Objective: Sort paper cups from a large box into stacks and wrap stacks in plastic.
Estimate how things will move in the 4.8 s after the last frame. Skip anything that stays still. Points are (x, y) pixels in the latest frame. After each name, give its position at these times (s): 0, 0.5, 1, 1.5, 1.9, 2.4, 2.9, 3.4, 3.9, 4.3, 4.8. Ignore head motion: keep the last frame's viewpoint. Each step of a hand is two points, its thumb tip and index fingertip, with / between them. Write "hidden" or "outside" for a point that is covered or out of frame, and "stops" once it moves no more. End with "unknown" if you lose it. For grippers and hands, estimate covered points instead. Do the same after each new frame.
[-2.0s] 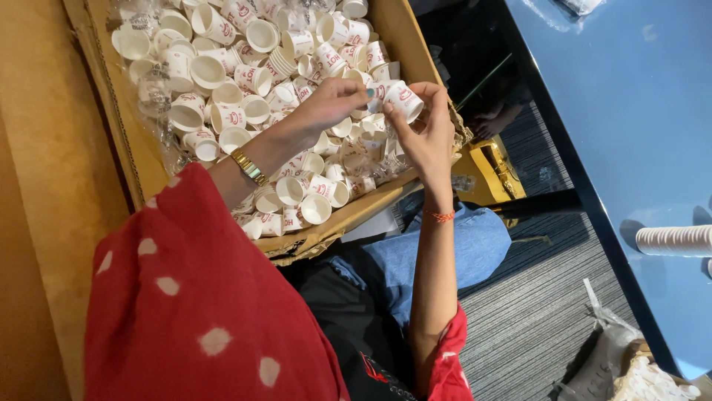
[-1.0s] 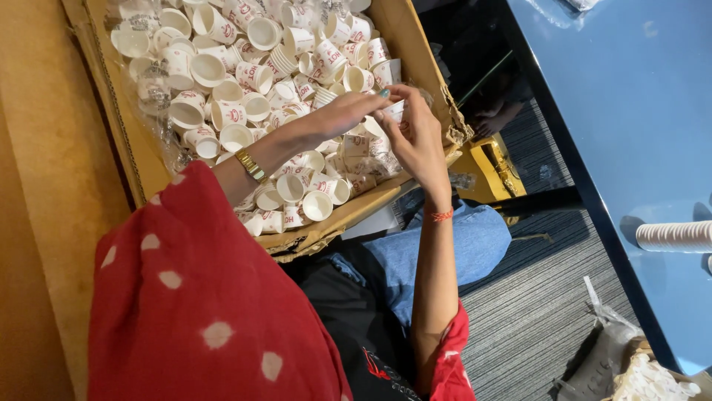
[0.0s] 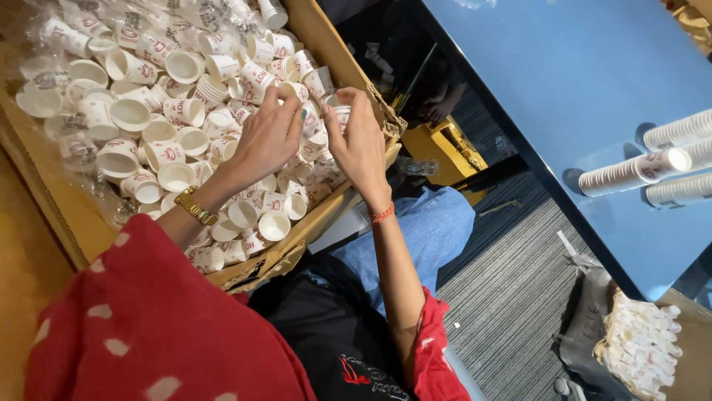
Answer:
short stack of paper cups: (340, 117) (338, 113) (319, 112) (498, 144) (692, 187) hidden hidden hidden hidden hidden hidden
white paper cup with red print: (306, 118) (315, 133) hidden hidden hidden hidden hidden hidden hidden hidden hidden
clear plastic sleeve: hidden hidden hidden hidden hidden hidden (341, 149) (333, 104) (336, 141) (376, 183) (391, 149)
left hand: (299, 115)/(297, 110) (330, 137)/(311, 101) (307, 105)/(311, 103) (299, 106)/(302, 99) (250, 179)/(247, 172) (284, 159)/(276, 146) (320, 191)/(334, 159) (304, 107)/(315, 108) (301, 104)/(306, 128) (355, 174)/(344, 163) (338, 136)/(351, 134)
right hand: (326, 105)/(342, 95) (330, 107)/(340, 119) (317, 125)/(331, 94) (506, 166)/(511, 155) outside (614, 176)/(669, 179) (375, 149)/(383, 138) (360, 169)/(356, 159) (391, 172)/(405, 148) (417, 187)/(427, 178) (491, 201)/(497, 199)

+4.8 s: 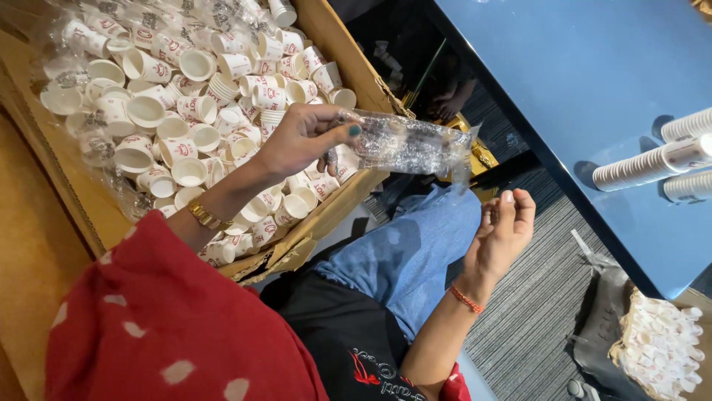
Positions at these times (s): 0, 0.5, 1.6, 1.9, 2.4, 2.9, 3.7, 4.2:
clear plastic sleeve: (406, 146) (404, 181) (400, 159) (407, 168) (433, 199) (524, 272) (520, 259) (562, 256)
left hand: (353, 134)/(365, 131) (367, 165)/(374, 163) (339, 116)/(337, 113) (344, 132)/(347, 124) (376, 196)/(381, 185) (480, 298)/(478, 288) (495, 264)/(489, 261) (533, 304)/(523, 288)
right hand: (509, 196)/(515, 194) (461, 186)/(454, 176) (456, 191)/(455, 181) (468, 188)/(467, 182) (496, 198)/(497, 190) (578, 248)/(588, 243) (578, 258)/(595, 256) (550, 277)/(550, 271)

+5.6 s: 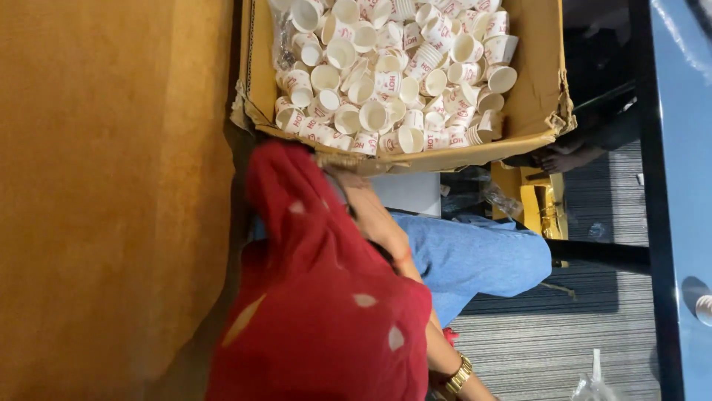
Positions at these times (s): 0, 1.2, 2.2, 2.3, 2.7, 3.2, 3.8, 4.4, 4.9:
clear plastic sleeve: (593, 385) hidden (609, 346) (607, 344) (603, 349) (575, 330) (585, 333) (574, 338) (582, 328)
right hand: (395, 302)/(385, 293) (396, 295)/(389, 283) (628, 379)/(611, 340) (621, 365)/(618, 355) (613, 361)/(617, 358) (610, 355)/(633, 374) (626, 371)/(646, 383) (592, 363)/(597, 362) (586, 350)/(595, 350)

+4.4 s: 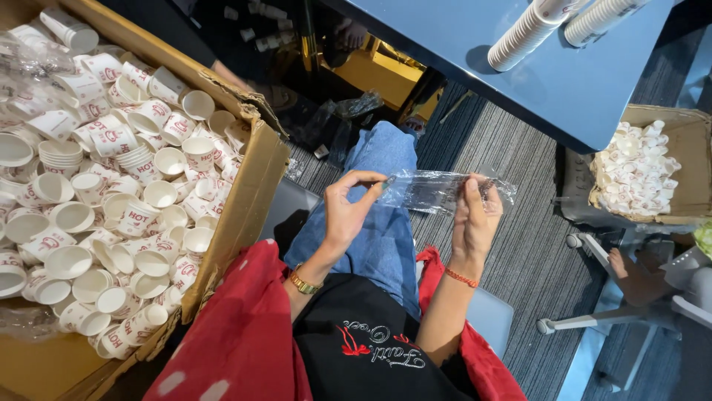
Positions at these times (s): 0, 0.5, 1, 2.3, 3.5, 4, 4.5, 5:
clear plastic sleeve: (441, 190) (433, 182) (430, 173) (463, 167) (468, 163) (419, 170) (475, 171) outside
left hand: (380, 186)/(383, 179) (380, 183)/(384, 178) (397, 180)/(398, 172) (359, 151)/(341, 152) (434, 169)/(438, 160) (408, 150)/(401, 139) (469, 110)/(483, 110) outside/(530, 5)
right hand: (471, 183)/(474, 177) (455, 186)/(460, 178) (419, 190)/(423, 180) (501, 173)/(510, 166) (505, 157)/(526, 136) (440, 191)/(486, 144) (517, 93)/(517, 97) (564, 16)/(552, 28)

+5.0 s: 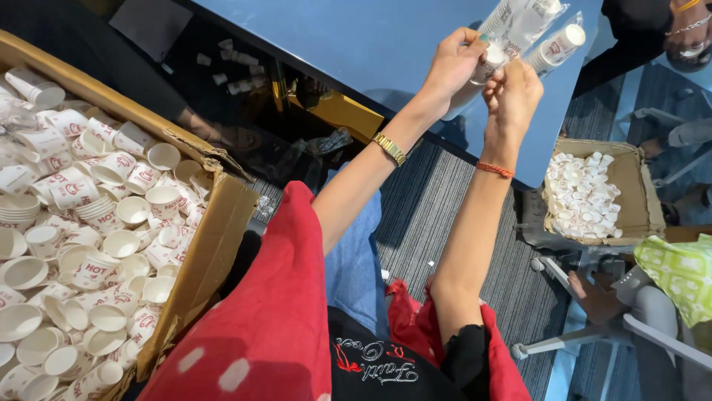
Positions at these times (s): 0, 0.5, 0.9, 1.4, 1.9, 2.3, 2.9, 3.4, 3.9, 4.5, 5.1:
tall stack of paper cups: (478, 74) (478, 74) (478, 74) (478, 74) (478, 74) (478, 74) (465, 91) (495, 86) (458, 182) (351, 211) (354, 230)
clear plastic sleeve: (514, 28) (494, 32) (479, 44) (476, 53) (462, 74) (462, 84) (460, 85) (471, 90) (431, 161) (367, 182) (371, 193)
left hand: (486, 38)/(487, 47) (471, 44)/(469, 51) (459, 47)/(451, 58) (443, 63)/(443, 69) (427, 86)/(423, 85) (426, 95)/(424, 96) (418, 104)/(416, 105) (433, 108)/(425, 109) (389, 179)/(389, 160) (362, 199)/(362, 192) (374, 207)/(372, 203)
right hand: (516, 57)/(507, 67) (514, 57)/(498, 70) (496, 65)/(488, 80) (483, 76)/(472, 86) (462, 100)/(454, 113) (451, 115)/(457, 129) (465, 101)/(484, 85) (440, 107)/(477, 98) (415, 172)/(439, 161) (382, 195)/(384, 179) (388, 200)/(391, 195)

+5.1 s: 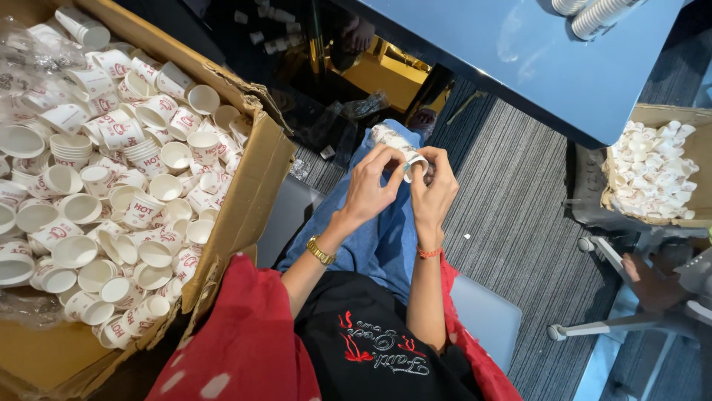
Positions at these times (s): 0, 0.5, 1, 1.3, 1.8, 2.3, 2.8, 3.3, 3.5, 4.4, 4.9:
tall stack of paper cups: (400, 151) (404, 152) (398, 143) (396, 140) (396, 148) (401, 167) (394, 161) (376, 164) (376, 164) (410, 194) (657, 23)
clear plastic sleeve: (400, 151) (403, 153) (399, 143) (397, 140) (397, 148) (402, 168) (394, 163) (374, 166) (374, 166) (413, 193) (662, 24)
left hand: (403, 165)/(401, 161) (402, 172)/(399, 154) (391, 166)/(396, 146) (384, 167)/(390, 147) (396, 177)/(397, 153) (395, 189)/(402, 173) (393, 190)/(403, 178) (366, 186)/(378, 177) (366, 188)/(378, 181) (371, 214)/(382, 199) (368, 213)/(367, 202)
right hand: (417, 160)/(421, 154) (417, 163)/(425, 169) (399, 174)/(406, 181) (399, 178)/(402, 180) (402, 182)/(412, 173) (412, 188)/(421, 179) (402, 194)/(408, 187) (378, 201)/(387, 190) (377, 199)/(388, 197) (414, 187)/(404, 183) (606, 27)/(680, 35)

